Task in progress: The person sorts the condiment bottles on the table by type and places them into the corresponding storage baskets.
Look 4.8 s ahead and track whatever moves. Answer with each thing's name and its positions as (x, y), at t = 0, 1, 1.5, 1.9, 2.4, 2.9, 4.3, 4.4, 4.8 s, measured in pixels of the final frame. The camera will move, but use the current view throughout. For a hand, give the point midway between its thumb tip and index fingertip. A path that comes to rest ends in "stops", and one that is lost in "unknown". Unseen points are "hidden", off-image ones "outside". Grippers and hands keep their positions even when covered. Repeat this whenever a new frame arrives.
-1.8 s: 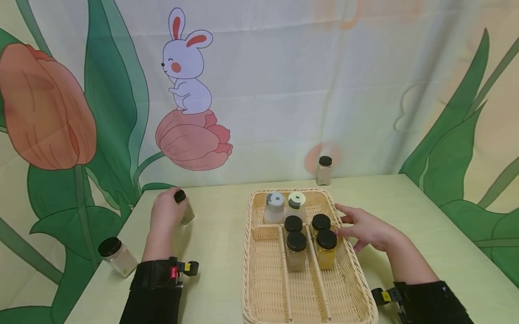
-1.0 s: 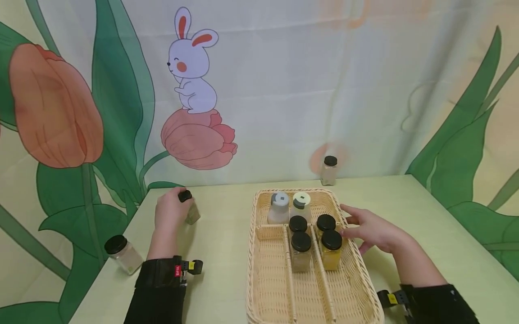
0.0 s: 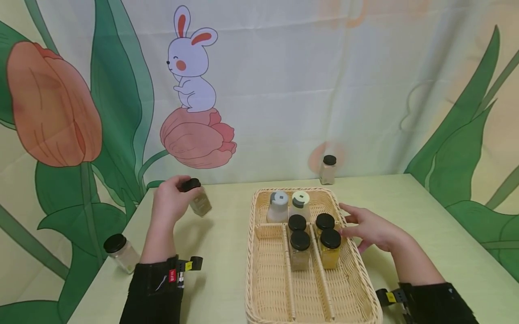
black-lidded jar of brown spice: (197, 198) (219, 199) (234, 207) (245, 214) (260, 225) (276, 235) (303, 259) (304, 260) (306, 263)
left hand: (197, 181) (219, 185) (236, 193) (248, 201) (262, 212) (279, 222) (307, 249) (308, 250) (308, 254)

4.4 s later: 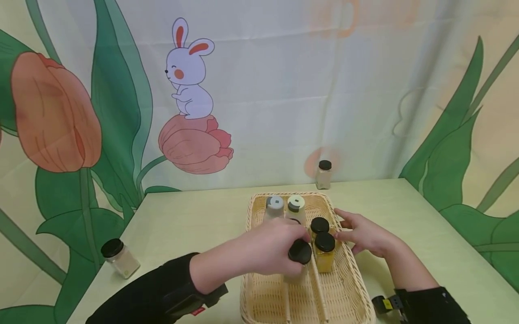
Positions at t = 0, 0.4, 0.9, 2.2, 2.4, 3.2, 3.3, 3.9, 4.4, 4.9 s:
black-lidded jar of brown spice: (298, 262) (299, 265) (298, 272) stops
left hand: (302, 252) (302, 256) (297, 263) (299, 262) (300, 263) (305, 259) (305, 255) (281, 224) (246, 206) (213, 197)

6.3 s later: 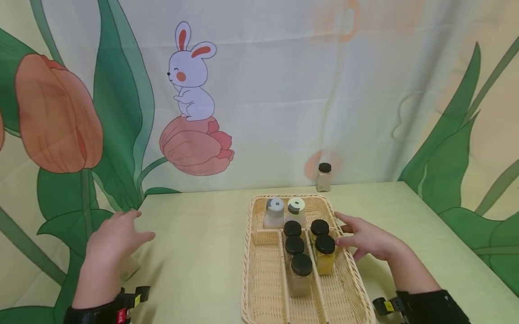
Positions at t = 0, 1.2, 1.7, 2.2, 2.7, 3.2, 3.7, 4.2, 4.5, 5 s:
black-lidded jar of pale powder: (128, 267) (124, 261) (128, 252) (132, 243) (136, 234) (157, 222) (172, 216) (187, 211) (201, 208) (217, 207)
left hand: (152, 222) (128, 238) unknown

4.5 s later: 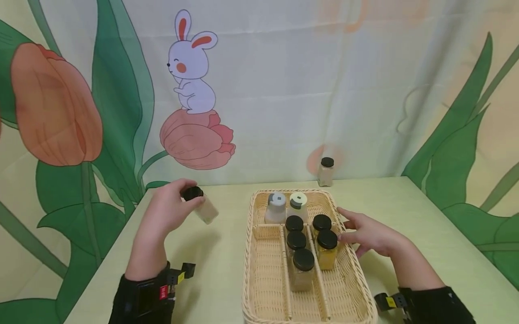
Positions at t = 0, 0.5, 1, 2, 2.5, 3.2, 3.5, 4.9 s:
black-lidded jar of pale powder: (201, 205) (218, 203) (226, 205) (254, 211) (263, 218) (270, 225) (271, 231) (272, 235)
left hand: (202, 190) (220, 189) (228, 191) (260, 202) (271, 208) (276, 216) (277, 221) (278, 225)

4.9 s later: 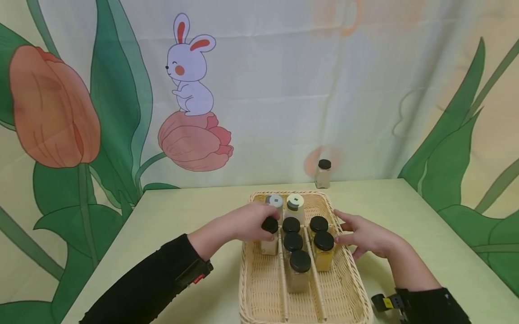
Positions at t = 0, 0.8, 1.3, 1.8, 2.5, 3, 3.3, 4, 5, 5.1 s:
left hand: (275, 227) (255, 201) (248, 206) (251, 215) stops
right hand: (330, 221) (330, 221) (330, 221) (330, 222) (330, 221) (334, 210) (333, 190) (327, 164) (324, 168) (325, 169)

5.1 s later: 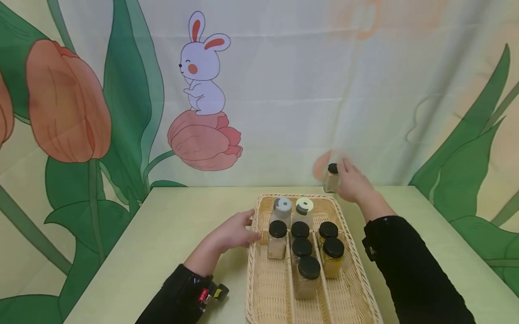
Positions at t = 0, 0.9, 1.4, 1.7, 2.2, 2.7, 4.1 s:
black-lidded jar of pale pinkish powder: (331, 178) (331, 180) (335, 185) (337, 188) (343, 194) (343, 195) (349, 193)
right hand: (335, 173) (332, 177) (334, 178) (336, 178) (342, 182) (337, 182) (342, 183)

